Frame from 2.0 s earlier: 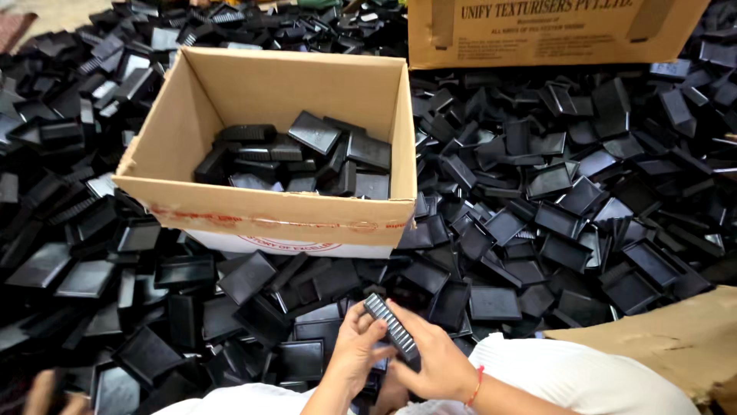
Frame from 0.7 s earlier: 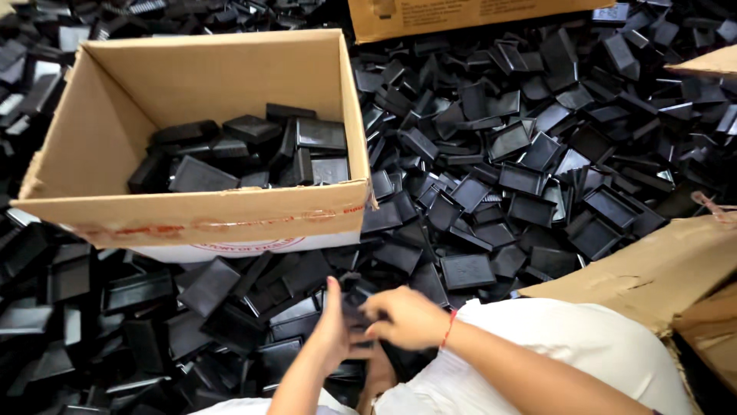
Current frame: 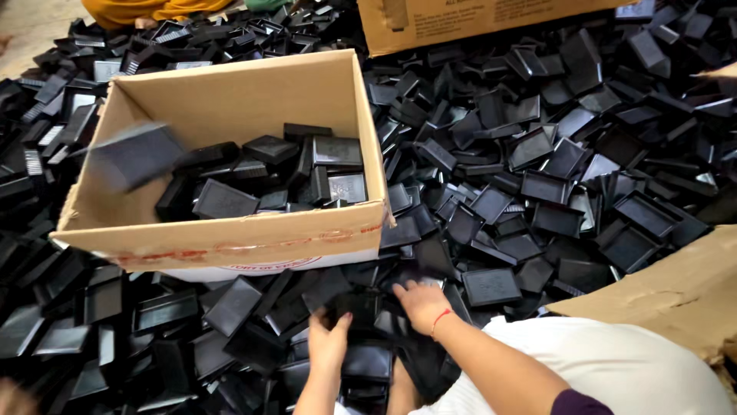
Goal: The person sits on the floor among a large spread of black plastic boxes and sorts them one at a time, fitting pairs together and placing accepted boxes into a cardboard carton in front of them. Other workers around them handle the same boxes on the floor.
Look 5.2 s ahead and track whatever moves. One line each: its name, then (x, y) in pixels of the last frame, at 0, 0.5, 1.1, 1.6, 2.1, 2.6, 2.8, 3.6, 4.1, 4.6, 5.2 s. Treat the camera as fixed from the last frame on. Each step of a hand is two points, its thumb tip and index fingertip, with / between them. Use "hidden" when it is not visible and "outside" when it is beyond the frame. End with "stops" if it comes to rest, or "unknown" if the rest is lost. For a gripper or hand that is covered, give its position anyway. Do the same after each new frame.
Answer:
black plastic box half: hidden hidden (352, 310) (290, 333) (357, 309) (367, 293) (363, 291) (354, 317) hidden hidden hidden
black plastic box half: hidden hidden hidden hidden (388, 278) (378, 287) (373, 287) (356, 310) hidden hidden hidden
left hand: (350, 306)/(326, 297) (347, 322)/(347, 309) (347, 304)/(339, 297) (247, 321)/(283, 295) (345, 268)/(323, 279) (364, 252)/(352, 265) (362, 248)/(355, 260) (334, 263)/(334, 282) (238, 195)/(192, 173) (319, 292)/(306, 287) (328, 276)/(344, 283)
right hand: (412, 317)/(397, 287) (400, 345)/(398, 337) (401, 271)/(398, 266) (367, 343)/(350, 305) (380, 282)/(379, 270) (372, 307)/(366, 268) (367, 307)/(356, 269) (364, 330)/(355, 311) (388, 267)/(386, 244) (398, 338)/(391, 329) (484, 298)/(468, 253)

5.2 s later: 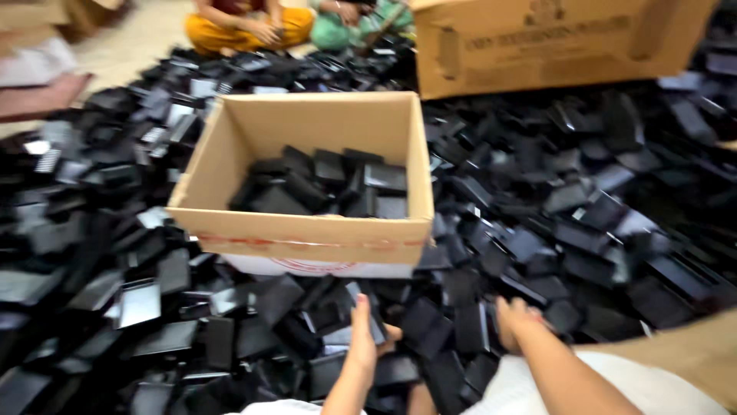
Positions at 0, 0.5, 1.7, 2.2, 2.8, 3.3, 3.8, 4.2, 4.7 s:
black plastic box half: (366, 314) (374, 322) (387, 326) (363, 305) hidden hidden hidden hidden hidden
black plastic box half: hidden (424, 318) (393, 322) (366, 298) (391, 197) stops
left hand: (367, 292)/(377, 303) (379, 296)/(358, 289) (386, 315)/(383, 299) (334, 302)/(343, 287) (371, 298)/(365, 293) (386, 317)/(379, 314) (376, 315)/(415, 326) (374, 301)/(399, 301) (369, 313)/(386, 318)
right hand: (511, 340)/(498, 295) (426, 294)/(426, 296) (400, 350)/(393, 304) (390, 336)/(369, 304) (457, 253)/(460, 241) (414, 321)/(418, 309) (438, 252)/(432, 262) (526, 272)/(540, 231) (505, 271)/(514, 254)

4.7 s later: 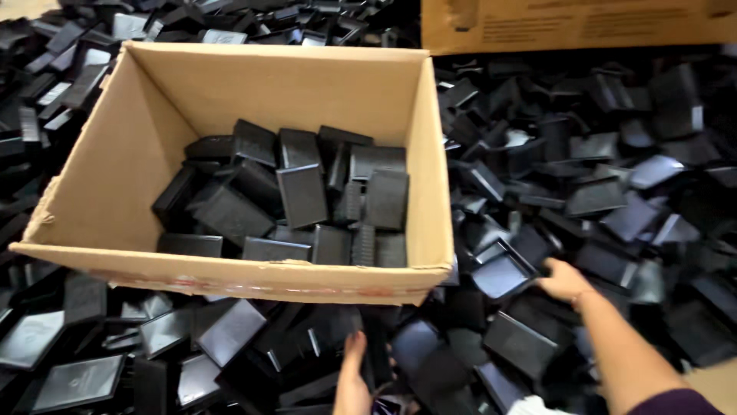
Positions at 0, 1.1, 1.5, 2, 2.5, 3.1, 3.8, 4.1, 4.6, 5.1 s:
black plastic box half: (374, 355) (347, 350) (369, 359) (389, 358) (384, 402) hidden hidden hidden hidden hidden
black plastic box half: hidden (425, 316) (397, 341) (399, 345) (392, 384) (352, 303) (301, 200) stops
black plastic box half: hidden hidden hidden hidden hidden hidden (435, 334) (430, 331) (448, 312) (473, 288)
left hand: (356, 329)/(375, 330) (354, 351)/(315, 313) (383, 388)/(358, 313) (411, 393)/(375, 322) (358, 351)/(348, 360) (242, 332)/(260, 326) (312, 319)/(290, 303) (382, 360)/(387, 341) (340, 358)/(322, 317) (285, 340)/(278, 311)
right hand: (516, 276)/(525, 253) (437, 336)/(428, 308) (396, 393)/(393, 326) (416, 375)/(402, 332) outside/(385, 384) (381, 367)/(365, 333) (435, 335)/(434, 284) (443, 328)/(435, 284) (463, 300)/(433, 293) (472, 277)/(468, 254)

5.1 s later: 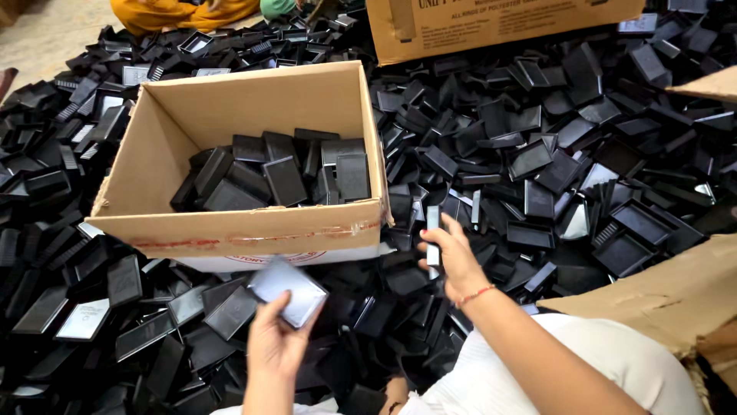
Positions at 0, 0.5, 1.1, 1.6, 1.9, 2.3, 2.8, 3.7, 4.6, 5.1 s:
black plastic box half: (433, 240) (377, 323) (380, 345) (384, 294) (369, 295) (371, 299) (368, 301) hidden hidden hidden
black plastic box half: (288, 292) (297, 320) (340, 295) (367, 302) (367, 302) (371, 303) (368, 308) (277, 118) (274, 187) (274, 187)
black plastic box half: hidden hidden hidden hidden hidden hidden hidden hidden (415, 252) (374, 306)
left hand: (285, 296)/(279, 278) (261, 302)/(278, 298) (325, 290)/(366, 294) (368, 320)/(362, 278) (378, 323)/(357, 274) (379, 324)/(360, 275) (378, 327)/(355, 276) (292, 294)/(335, 288) (382, 298)/(382, 303) (361, 298)/(395, 301)
right hand: (428, 229)/(428, 216) (393, 349)/(376, 303) (393, 367)/(354, 315) (389, 312)/(370, 268) (382, 314)/(367, 283) (388, 315)/(374, 285) (383, 322)/(363, 294) (354, 166)/(343, 123) (441, 258)/(427, 245) (389, 291)/(390, 267)

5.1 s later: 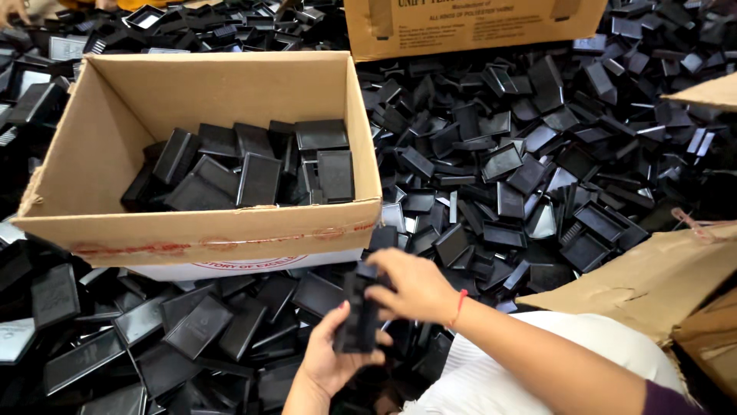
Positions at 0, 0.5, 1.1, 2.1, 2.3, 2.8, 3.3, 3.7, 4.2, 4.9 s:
black plastic box half: (358, 311) (314, 318) (342, 297) (300, 313) (285, 112) hidden hidden hidden hidden hidden
black plastic box half: hidden hidden (361, 290) (309, 303) (292, 106) (267, 150) stops
black plastic box half: hidden hidden hidden hidden hidden hidden (349, 325) (348, 330) (344, 312) (361, 310)
black plastic box half: hidden hidden hidden hidden hidden hidden hidden hidden (397, 254) (380, 284)
left hand: (344, 303)/(379, 304) (302, 314)/(307, 294) (348, 309)/(329, 275) (234, 329)/(283, 293) (256, 304)/(305, 289) (298, 302)/(330, 303) (337, 300)/(347, 296) (332, 308)/(323, 302) (339, 298)/(311, 293) (355, 305)/(344, 281)
right hand: (375, 295)/(375, 269) (370, 351)/(363, 311) (365, 304)/(351, 268) (339, 338)/(324, 332) (374, 157)/(370, 114) (398, 304)/(395, 275) (354, 329)/(337, 307) (385, 225)/(382, 221) (396, 283)/(401, 257) (381, 299)/(374, 273)

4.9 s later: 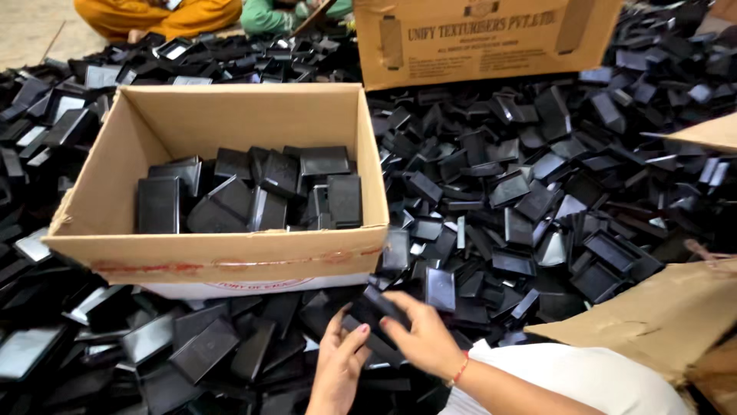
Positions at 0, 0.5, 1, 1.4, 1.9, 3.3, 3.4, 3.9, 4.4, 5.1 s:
black plastic box half: (366, 334) (323, 334) (344, 329) (364, 335) (363, 338) hidden hidden hidden hidden hidden
black plastic box half: (386, 308) (389, 346) (392, 344) (372, 323) (370, 324) hidden hidden hidden hidden hidden
black plastic box half: hidden hidden hidden hidden hidden hidden hidden (325, 349) (326, 356) (342, 329)
left hand: (361, 329)/(350, 304) (313, 319)/(281, 316) (329, 319)/(330, 304) (354, 324)/(352, 306) (353, 330)/(350, 308) (303, 312)/(316, 313) (329, 315)/(329, 315) (316, 327)/(334, 331) (325, 337)/(339, 338) (326, 320)/(334, 301)
right hand: (387, 324)/(380, 297) (411, 293)/(394, 286) (412, 372)/(392, 333) (384, 335)/(369, 304) (379, 336)/(364, 305) (405, 354)/(398, 340) (409, 360)/(404, 347) (393, 298)/(387, 297) (497, 286)/(502, 270) (399, 292)/(380, 279)

